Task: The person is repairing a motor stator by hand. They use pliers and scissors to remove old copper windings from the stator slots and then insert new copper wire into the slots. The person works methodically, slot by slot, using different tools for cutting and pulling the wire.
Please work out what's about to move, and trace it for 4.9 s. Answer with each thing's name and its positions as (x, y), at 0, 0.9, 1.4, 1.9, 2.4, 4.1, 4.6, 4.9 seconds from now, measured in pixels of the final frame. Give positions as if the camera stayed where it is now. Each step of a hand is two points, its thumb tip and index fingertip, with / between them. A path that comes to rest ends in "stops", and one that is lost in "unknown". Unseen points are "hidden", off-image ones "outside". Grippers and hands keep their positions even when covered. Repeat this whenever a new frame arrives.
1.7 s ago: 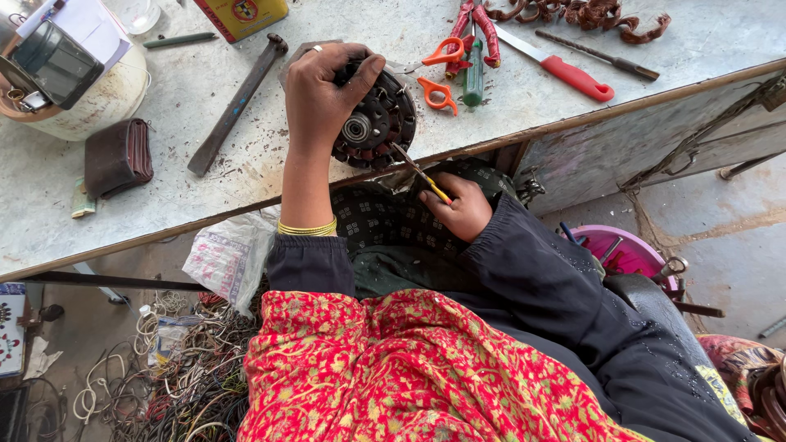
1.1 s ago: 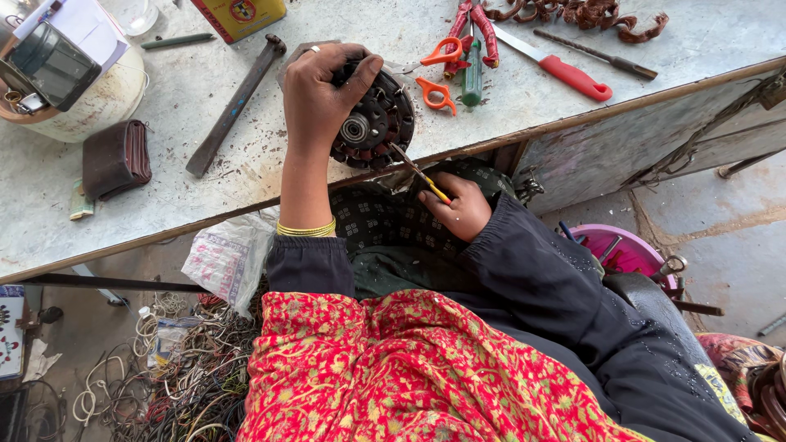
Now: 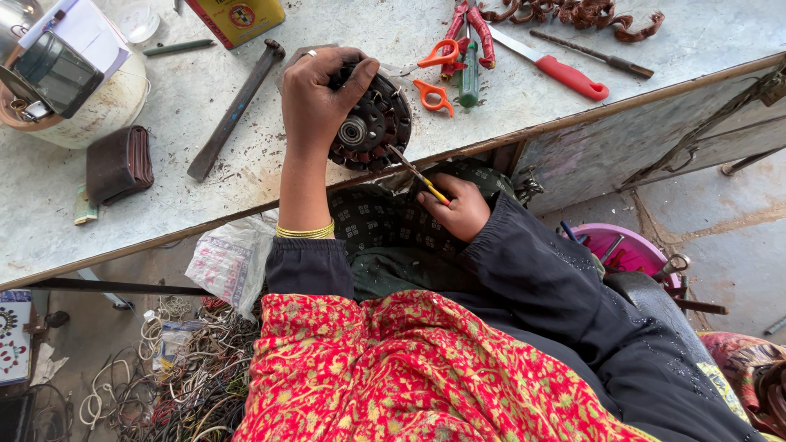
red and yellow long-nose pliers: (424, 180) (423, 179) (422, 177) (421, 177) (422, 178) (431, 166) (441, 176) (440, 172)
right hand: (421, 198)/(429, 191) (421, 197)/(427, 185) (421, 195)/(427, 182) (421, 196)/(428, 186) (422, 196)/(430, 189) (419, 193)/(448, 185) (432, 199)/(451, 184) (443, 187)/(456, 178)

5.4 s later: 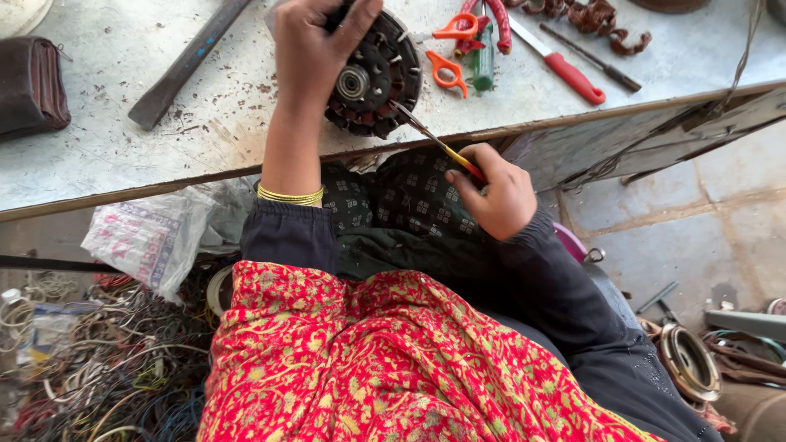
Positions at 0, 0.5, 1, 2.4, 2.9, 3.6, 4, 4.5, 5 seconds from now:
red and yellow long-nose pliers: (447, 150) (445, 134) (537, 115) (521, 49) stops
orange-handled scissors: (440, 49) (440, 49) (440, 49) (478, 83) (453, 176) (449, 163) (420, 142) stops
left hand: outside/(362, 22) (366, 9)/(357, 4) outside (356, 4)/(352, 3) (361, 7)/(353, 28) (366, 11)/(359, 30) (367, 6)/(356, 31) (366, 10)/(358, 25) (368, 13)/(359, 24)
right hand: (452, 173)/(462, 157) (455, 143)/(474, 145) (553, 128)/(548, 123) (495, 92)/(488, 58) (471, 204)/(454, 169) (474, 191)/(451, 162) (456, 161)/(427, 152) (447, 177)/(431, 154) (447, 177)/(436, 159)

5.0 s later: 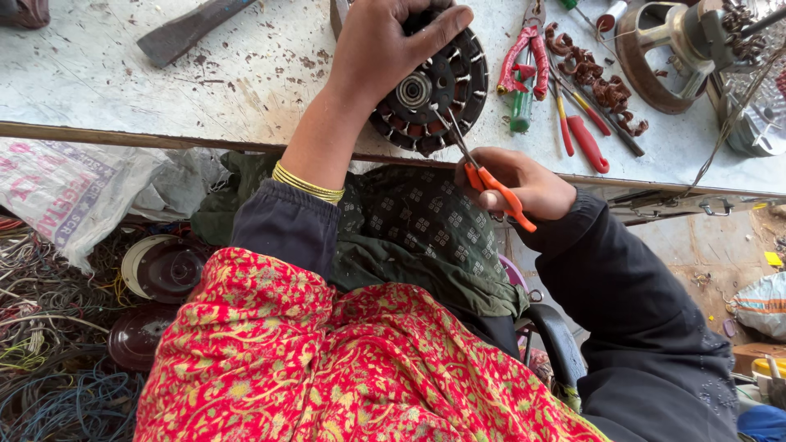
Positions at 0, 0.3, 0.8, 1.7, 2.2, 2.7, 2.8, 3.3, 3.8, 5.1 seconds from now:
round black motor stator: (421, 85) (418, 89) (419, 87) (421, 84) (428, 95) (448, 99) (450, 101) (449, 96) (452, 97) (457, 96)
orange-handled scissors: (479, 173) (477, 172) (475, 172) (528, 187) (516, 194) (508, 192) (503, 193) (525, 191) (526, 186) (523, 179)
left hand: (465, 18)/(443, 23) (465, 20)/(447, 16) (467, 15)/(450, 10) (468, 15)/(449, 16) (499, 62)/(479, 39) (519, 67)/(504, 37) (518, 65)/(503, 36) (521, 57)/(504, 35) (523, 59)/(506, 34) (530, 55)/(509, 28)
right hand: (483, 209)/(462, 182) (477, 208)/(466, 187) (469, 203)/(466, 188) (516, 227)/(508, 195) (505, 232)/(503, 197) (501, 238)/(496, 197) (490, 236)/(493, 195) (526, 237)/(522, 205) (524, 235)/(511, 182) (519, 216)/(524, 196)

